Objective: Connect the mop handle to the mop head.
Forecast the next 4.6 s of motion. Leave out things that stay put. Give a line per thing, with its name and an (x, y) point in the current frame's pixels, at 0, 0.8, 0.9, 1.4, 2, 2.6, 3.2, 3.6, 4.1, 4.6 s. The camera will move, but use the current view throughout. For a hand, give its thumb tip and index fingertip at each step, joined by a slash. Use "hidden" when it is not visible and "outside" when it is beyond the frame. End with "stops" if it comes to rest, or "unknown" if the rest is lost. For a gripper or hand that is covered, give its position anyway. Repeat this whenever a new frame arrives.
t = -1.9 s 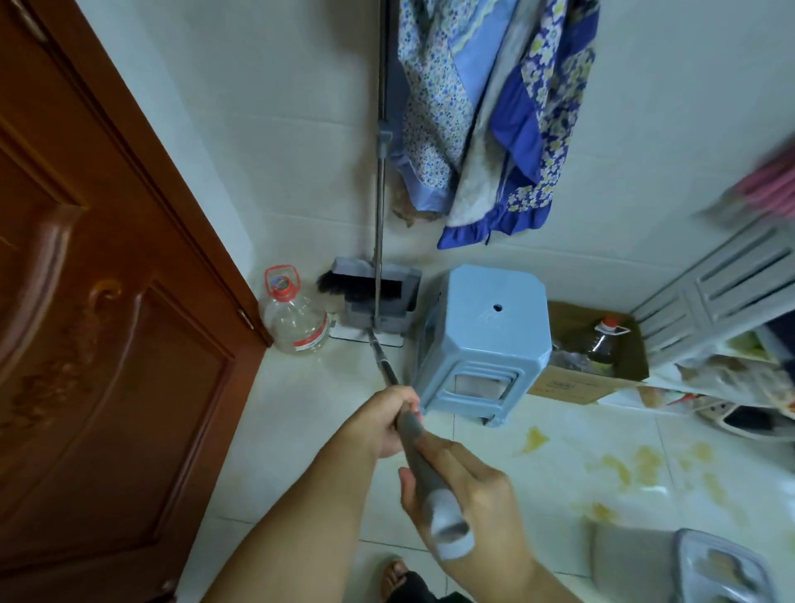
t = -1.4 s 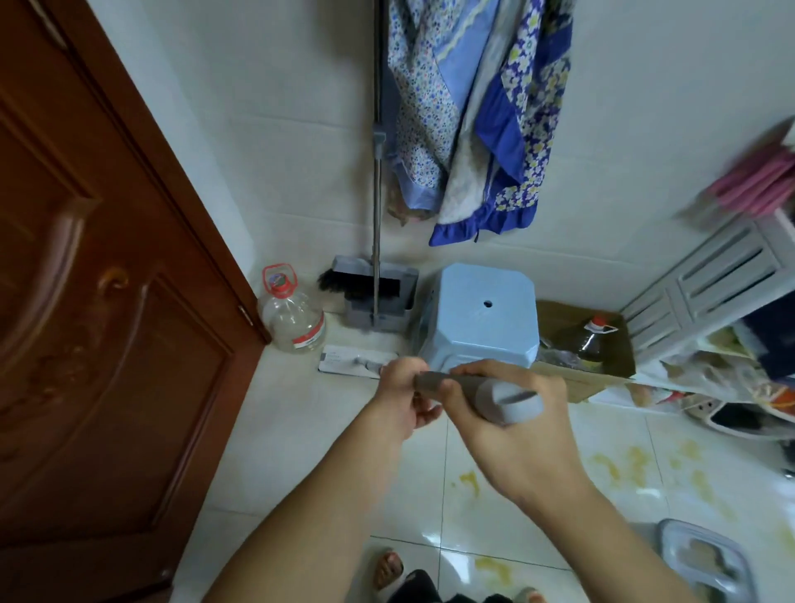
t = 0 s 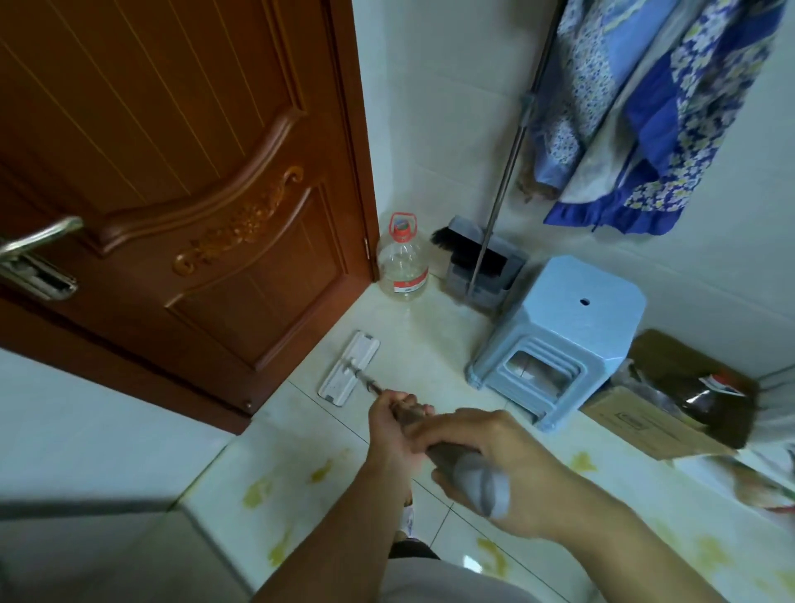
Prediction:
flat mop with grey and steel handle: (402, 415) (494, 384) (563, 413) outside (473, 365) (456, 356) outside outside (710, 358) (684, 367)
left hand: (412, 398)/(405, 407) (487, 395)/(485, 381) (548, 422)/(542, 406) (778, 565)/(744, 563) (469, 382)/(459, 389) (440, 372)/(435, 375) (792, 571)/(780, 569) (672, 454)/(696, 444) (565, 335)/(543, 352) (568, 321)/(555, 339)
right hand: (434, 476)/(409, 445) (600, 379)/(592, 378) (723, 394)/(705, 394) outside (571, 358)/(579, 361) (543, 340)/(543, 335) outside outside (691, 352)/(690, 361) (660, 368)/(655, 375)

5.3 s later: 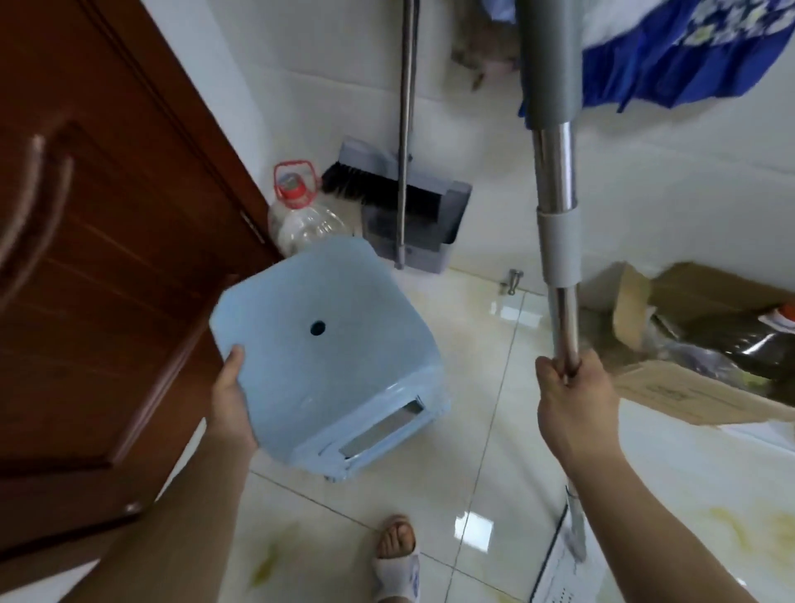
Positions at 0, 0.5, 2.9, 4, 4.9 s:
flat mop with grey and steel handle: (565, 329) (541, 330) outside hidden hidden
light blue plastic stool: (333, 358) (233, 336) (273, 360) stops
left hand: (242, 347)/(266, 340) (119, 356)/(161, 357) (737, 461)/(742, 443) outside unknown
right hand: (546, 359)/(551, 370) (521, 356)/(529, 367) unknown

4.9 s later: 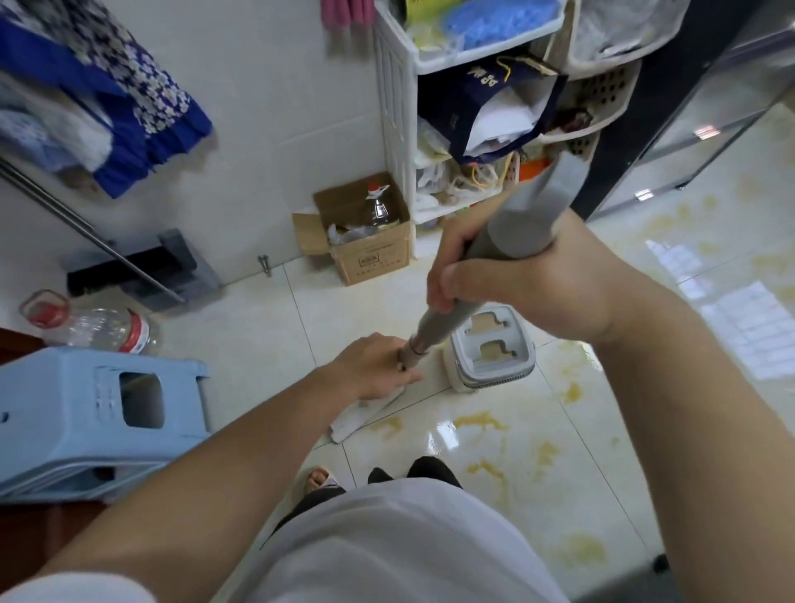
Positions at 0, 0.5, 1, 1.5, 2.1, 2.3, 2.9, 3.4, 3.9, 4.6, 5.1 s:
flat mop with grey and steel handle: (411, 353) (442, 281) (402, 202) (288, 218) (149, 277) (145, 295) (137, 302) (100, 388) (102, 429) (162, 266) (345, 275)
cardboard box holding an oil bottle: (361, 230) (361, 230) (361, 230) (361, 230) (361, 230) (361, 230) (348, 222) (256, 294) (211, 330) (211, 340) (211, 340)
left hand: (422, 372)/(400, 375) (446, 297)/(432, 305) (425, 225)/(419, 234) (329, 263)/(327, 275) (183, 277)/(187, 276) (164, 286)/(165, 289) (152, 294)/(155, 297) (116, 374)/(125, 375) (120, 408)/(122, 410) (189, 264)/(188, 276) (368, 303)/(364, 313)
right hand: (447, 277)/(444, 291) (471, 211)/(467, 218) (398, 120)/(410, 138) (237, 41)/(249, 67) (348, 277)/(348, 282) (325, 256)/(330, 256) (313, 244)/(318, 240) (211, 332)/(209, 328) (235, 358)/(225, 355) (189, 210)/(173, 188) (328, 171)/(346, 174)

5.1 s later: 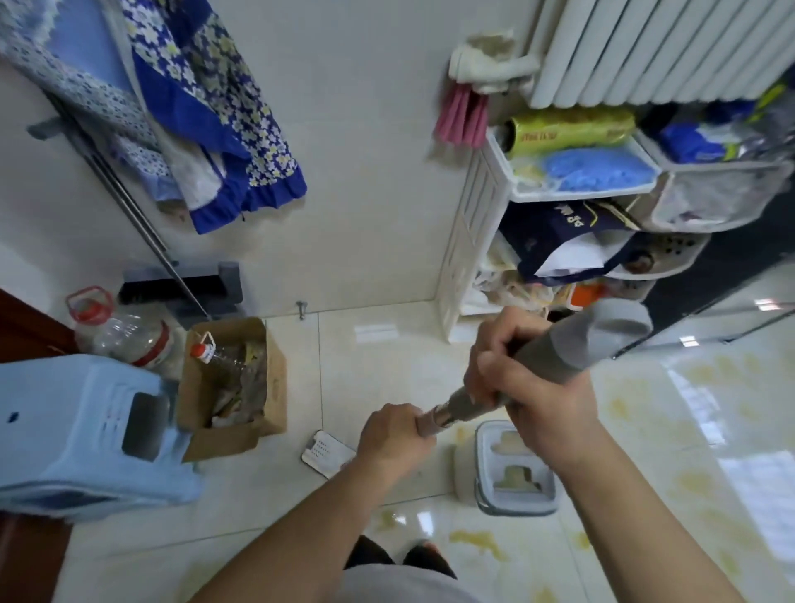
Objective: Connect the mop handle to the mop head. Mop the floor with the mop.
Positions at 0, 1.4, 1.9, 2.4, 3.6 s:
flat mop with grey and steel handle: (431, 421) (417, 400) (439, 339) (430, 344) (247, 366)
grey mop bucket with slotted lid: (507, 468) (507, 468) (507, 468) (500, 501) (423, 391)
left hand: (427, 429)/(420, 438) (433, 424)/(416, 427) (457, 354)/(448, 368) (449, 353)/(437, 363) (280, 374)/(271, 381)
right hand: (481, 367)/(499, 376) (434, 291)/(437, 305) (527, 544)/(523, 540) (512, 503)/(515, 502) (404, 364)/(401, 361)

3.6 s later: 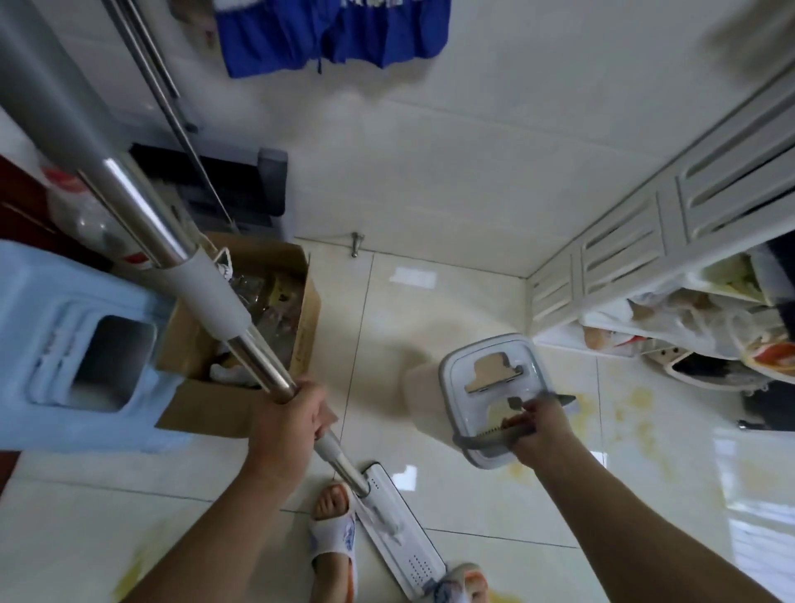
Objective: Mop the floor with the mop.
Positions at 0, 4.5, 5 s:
flat mop with grey and steel handle: (267, 367) outside outside
grey mop bucket with slotted lid: (484, 398) (420, 309) (420, 309)
left hand: (323, 391)/(306, 412) (708, 441)/(709, 449) (754, 491)/(766, 503)

